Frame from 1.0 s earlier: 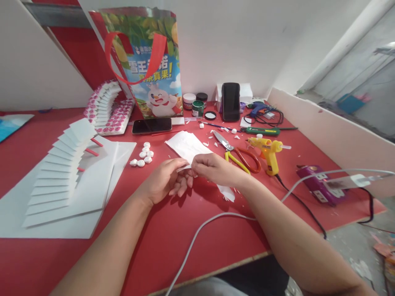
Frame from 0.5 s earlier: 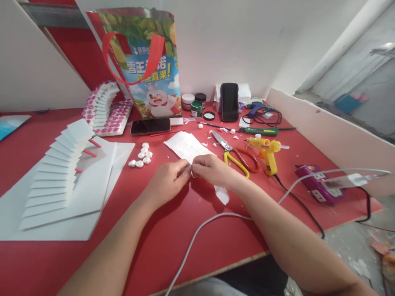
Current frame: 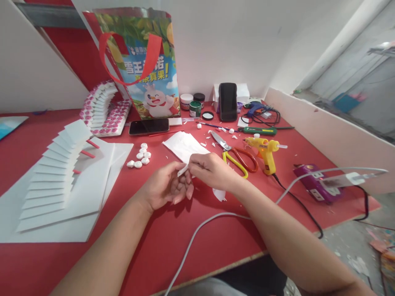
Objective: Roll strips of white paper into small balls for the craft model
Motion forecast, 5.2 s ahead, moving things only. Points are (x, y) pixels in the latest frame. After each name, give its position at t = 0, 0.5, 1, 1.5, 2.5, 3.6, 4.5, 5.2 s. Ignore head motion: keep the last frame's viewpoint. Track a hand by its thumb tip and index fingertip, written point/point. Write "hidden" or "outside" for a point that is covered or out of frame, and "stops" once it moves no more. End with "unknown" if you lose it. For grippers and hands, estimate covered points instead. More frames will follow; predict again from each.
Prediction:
white tissue paper strip: (201, 175) (205, 178) (205, 178) (184, 166) (205, 183) (206, 178) (202, 175) (201, 174)
left hand: (183, 164)/(187, 180) (188, 168)/(183, 179) (190, 172)/(184, 181) (183, 166)/(180, 174) (189, 164)/(182, 175) (181, 169)/(185, 171) (189, 162)/(191, 150) (188, 160)/(188, 164)
right hand: (193, 167)/(196, 175) (190, 168)/(199, 176) (194, 168)/(204, 172) (190, 168)/(193, 174) (192, 163)/(196, 175) (192, 162)/(195, 170) (187, 160)/(187, 171) (184, 158)/(192, 167)

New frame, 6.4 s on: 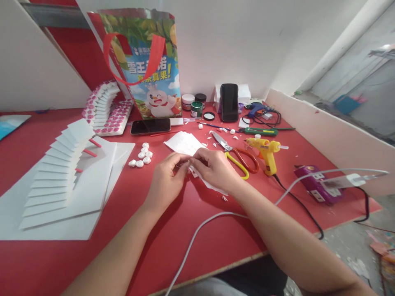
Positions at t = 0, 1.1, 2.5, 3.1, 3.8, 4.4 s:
left hand: (190, 161)/(193, 161) (186, 159)/(185, 157) (190, 158)/(186, 163) (187, 165)/(183, 162) (193, 167)/(192, 166) (189, 160)/(188, 161)
right hand: (192, 161)/(194, 167) (186, 161)/(192, 162) (190, 159)/(193, 166) (189, 166)/(192, 170) (193, 167)/(193, 170) (191, 151)/(195, 163)

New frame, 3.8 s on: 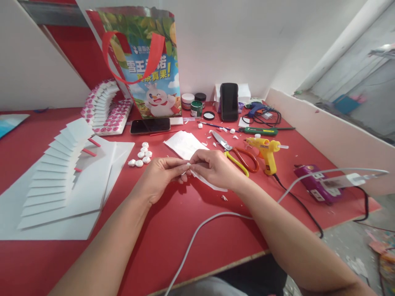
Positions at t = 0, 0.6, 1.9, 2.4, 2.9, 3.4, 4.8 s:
white tissue paper strip: (205, 179) (206, 172) (194, 165) (193, 162) (206, 174) (197, 167) (197, 159)
left hand: (193, 167)/(192, 165) (189, 159)/(188, 160) (188, 157)/(186, 159) (191, 157)/(186, 159) (193, 159)/(190, 161) (191, 158)/(188, 160) (191, 157)/(195, 155)
right hand: (193, 167)/(193, 170) (191, 151)/(195, 163) (189, 162)/(191, 174) (190, 162)/(193, 170) (191, 155)/(190, 168) (189, 160)/(194, 166) (189, 156)/(192, 163)

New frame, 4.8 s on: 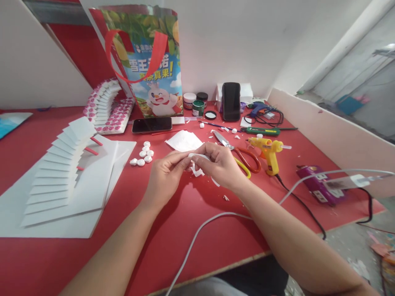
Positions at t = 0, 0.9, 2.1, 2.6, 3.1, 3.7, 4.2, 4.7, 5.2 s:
white tissue paper strip: (199, 159) (203, 166) (199, 156) (203, 165) (203, 162) (195, 157) (203, 166) (192, 156) (191, 156)
right hand: (191, 156)/(194, 163) (191, 155)/(192, 162) (193, 155)/(195, 162) (205, 135)/(197, 156) (193, 151)/(196, 160) (193, 158)/(198, 165) (191, 148)/(189, 163) (192, 157)/(200, 169) (194, 159)/(201, 174)

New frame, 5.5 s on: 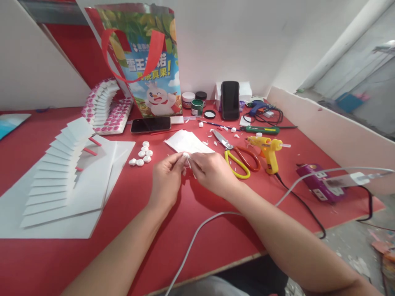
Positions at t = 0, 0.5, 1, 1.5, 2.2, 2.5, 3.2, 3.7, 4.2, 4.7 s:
white tissue paper strip: (188, 158) (192, 155) (190, 158) (199, 164) (188, 156) (187, 156) (188, 156) (189, 153) (189, 157) (197, 162)
right hand: (191, 161)/(196, 171) (191, 156)/(202, 169) (190, 157)/(194, 170) (196, 146)/(182, 156) (185, 154)/(193, 168) (187, 156)/(192, 171) (188, 156)/(191, 169) (191, 154)/(196, 171) (190, 157)/(189, 168) (193, 144)/(192, 164)

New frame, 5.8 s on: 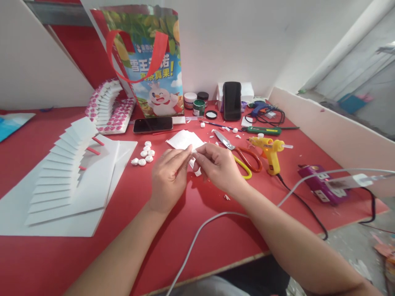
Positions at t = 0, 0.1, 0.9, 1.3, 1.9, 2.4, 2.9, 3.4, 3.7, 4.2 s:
white tissue paper strip: (193, 152) (193, 153) (192, 156) (189, 153) (193, 155) (192, 155) (197, 159) (193, 156) (191, 154) (189, 153)
left hand: (191, 155)/(197, 147) (192, 155)/(196, 149) (189, 152)/(190, 148) (188, 153)/(191, 150) (193, 158)/(197, 153) (194, 157)/(199, 155) (189, 154)/(194, 152) (191, 154)/(196, 154) (191, 155)/(195, 152) (189, 155)/(194, 147)
right hand: (193, 154)/(195, 162) (194, 155)/(195, 163) (190, 153)/(188, 159) (191, 155)/(193, 162) (192, 156)/(196, 163) (192, 157)/(198, 162) (200, 139)/(193, 155) (192, 157)/(195, 168) stops

